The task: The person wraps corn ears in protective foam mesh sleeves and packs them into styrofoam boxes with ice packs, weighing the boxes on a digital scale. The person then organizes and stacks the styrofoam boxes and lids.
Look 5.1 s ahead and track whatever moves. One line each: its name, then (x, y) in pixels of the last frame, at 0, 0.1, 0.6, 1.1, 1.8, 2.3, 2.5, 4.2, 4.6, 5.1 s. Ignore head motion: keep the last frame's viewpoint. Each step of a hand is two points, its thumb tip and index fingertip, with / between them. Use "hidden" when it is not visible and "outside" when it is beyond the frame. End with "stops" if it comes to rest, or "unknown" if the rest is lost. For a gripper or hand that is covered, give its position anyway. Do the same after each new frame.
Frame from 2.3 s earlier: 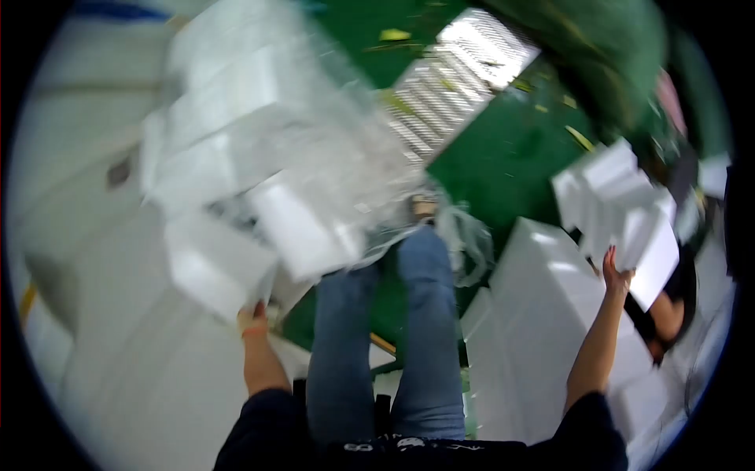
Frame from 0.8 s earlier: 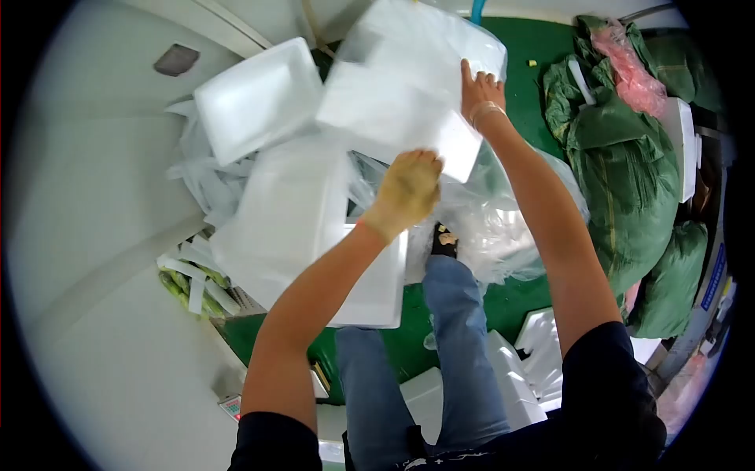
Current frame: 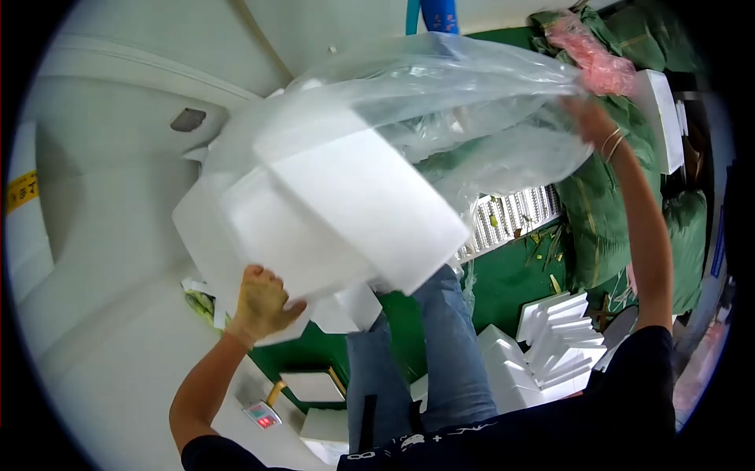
large clear plastic bag: (454, 112) (443, 123) (452, 259) (634, 137) (634, 127) (643, 113) stops
bunch of white styrofoam boxes: (319, 218) (312, 224) (263, 336) (283, 365) (358, 392) (327, 390) (304, 378) hidden (247, 338) (281, 376)
left hand: (299, 303)/(280, 300) (284, 337)/(264, 334) (270, 437)/(258, 440) (339, 431)/(326, 439) (393, 441)/(397, 455) (335, 422)/(343, 438) (313, 415)/(320, 425) unknown
right hand: (570, 114)/(564, 101) (535, 194)/(542, 186) (564, 278)/(562, 267) (721, 209)/(722, 204) (685, 159)/(687, 143) (690, 121)/(696, 99) (484, 163)/(480, 133) unknown

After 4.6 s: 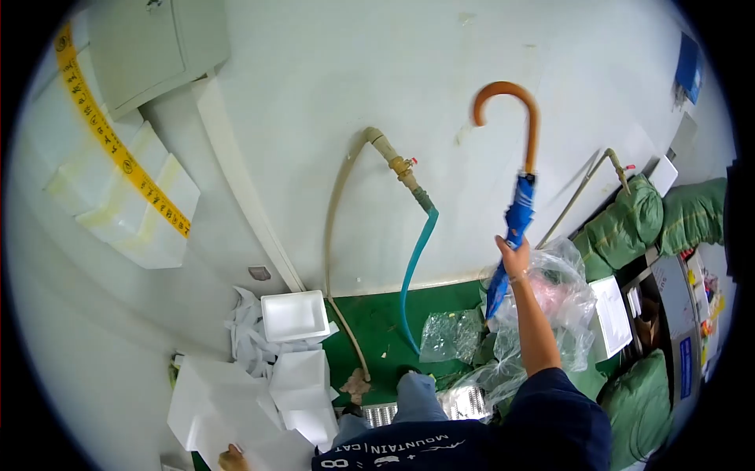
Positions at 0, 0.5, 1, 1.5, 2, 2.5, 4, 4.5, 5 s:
blue umbrella with wooden hook handle: (517, 224) (430, 178) (412, 191) (382, 212) (389, 234) stops
bunch of white styrofoam boxes: (234, 418) (283, 416) (316, 415) (325, 406) (289, 422) (302, 403) (306, 404) (301, 408) (263, 396)
stack of white styrofoam lids: hidden hidden hidden hidden hidden hidden (280, 431) (239, 450) (361, 434)
left hand: (234, 445)/(237, 455) (281, 454)/(292, 465) (316, 460)/(321, 470) (318, 461)/(331, 470) (334, 426)/(345, 441) (357, 440)/(338, 449) (289, 423)/(269, 414) (276, 416)/(272, 416) (227, 419)/(229, 420)
right hand: (499, 238)/(506, 231) (430, 197)/(428, 191) (406, 214)/(405, 208) (379, 229)/(375, 225) (444, 246)/(441, 237) (292, 373)/(255, 364) (327, 417)/(304, 400) (295, 447)/(254, 434) (434, 379)/(428, 353)

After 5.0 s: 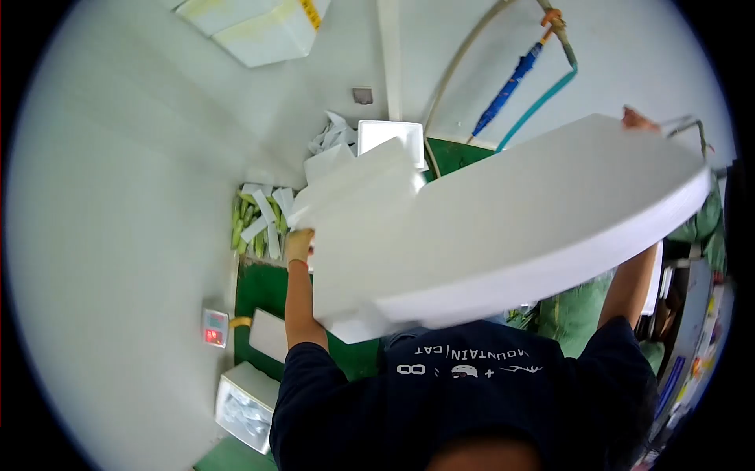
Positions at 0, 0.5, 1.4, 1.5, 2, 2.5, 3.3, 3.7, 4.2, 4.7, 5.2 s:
bunch of white styrofoam boxes: (354, 212) (312, 126) (342, 161) stops
stack of white styrofoam lids: (519, 224) (592, 293) (590, 433) (574, 434) (541, 415) hidden hidden hidden hidden hidden hidden
white styrofoam box: (315, 234) (315, 234) (315, 234) (315, 234) (315, 234) (315, 234) (315, 234) (310, 240) (258, 317) (269, 348) (257, 331)
white foam mesh sleeve: hidden hidden hidden hidden hidden hidden (299, 217) (299, 217) (299, 217) (296, 209) (304, 253)
left hand: (314, 233)/(314, 234) (334, 191)/(332, 202) (444, 298)/(436, 300) (448, 298)/(436, 299) (482, 316)/(474, 315) (435, 410)/(427, 401) (263, 323)/(265, 325) (273, 260)/(268, 257) (249, 336)/(247, 337) (268, 366)/(265, 368) (262, 266)/(261, 261)
right hand: (622, 150)/(618, 127) (587, 331)/(592, 333) (552, 446)/(560, 454) (533, 439)/(541, 449) (511, 357)/(509, 359) (482, 341)/(481, 343) (327, 261)/(338, 253) (322, 249)/(328, 247) (280, 278)/(283, 270) (289, 204)/(299, 193) (295, 235)/(293, 236)

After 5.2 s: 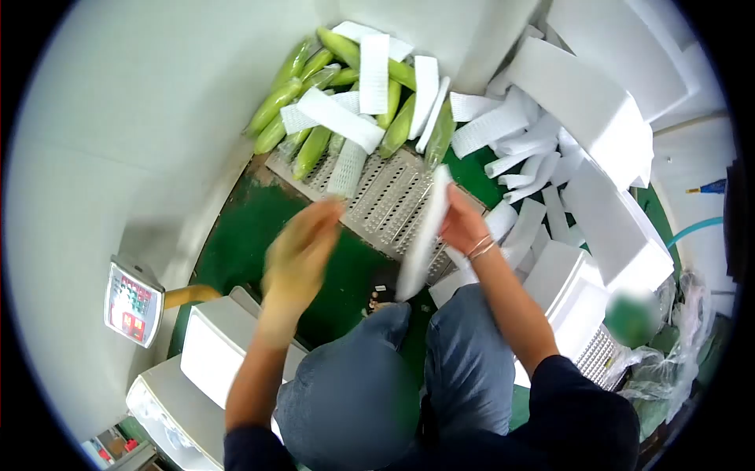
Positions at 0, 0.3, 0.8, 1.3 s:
white foam mesh sleeve: (425, 232) (466, 201) (446, 185) (459, 198)
green corn ear: (440, 132) (440, 132) (440, 132) (468, 191)
left hand: (325, 243)/(329, 223) (444, 157)/(444, 155) (449, 160)/(434, 162) (435, 179)/(436, 176)
right hand: (450, 184)/(435, 181) (449, 168)/(447, 165) (452, 172)/(451, 171) (469, 170)/(462, 165)

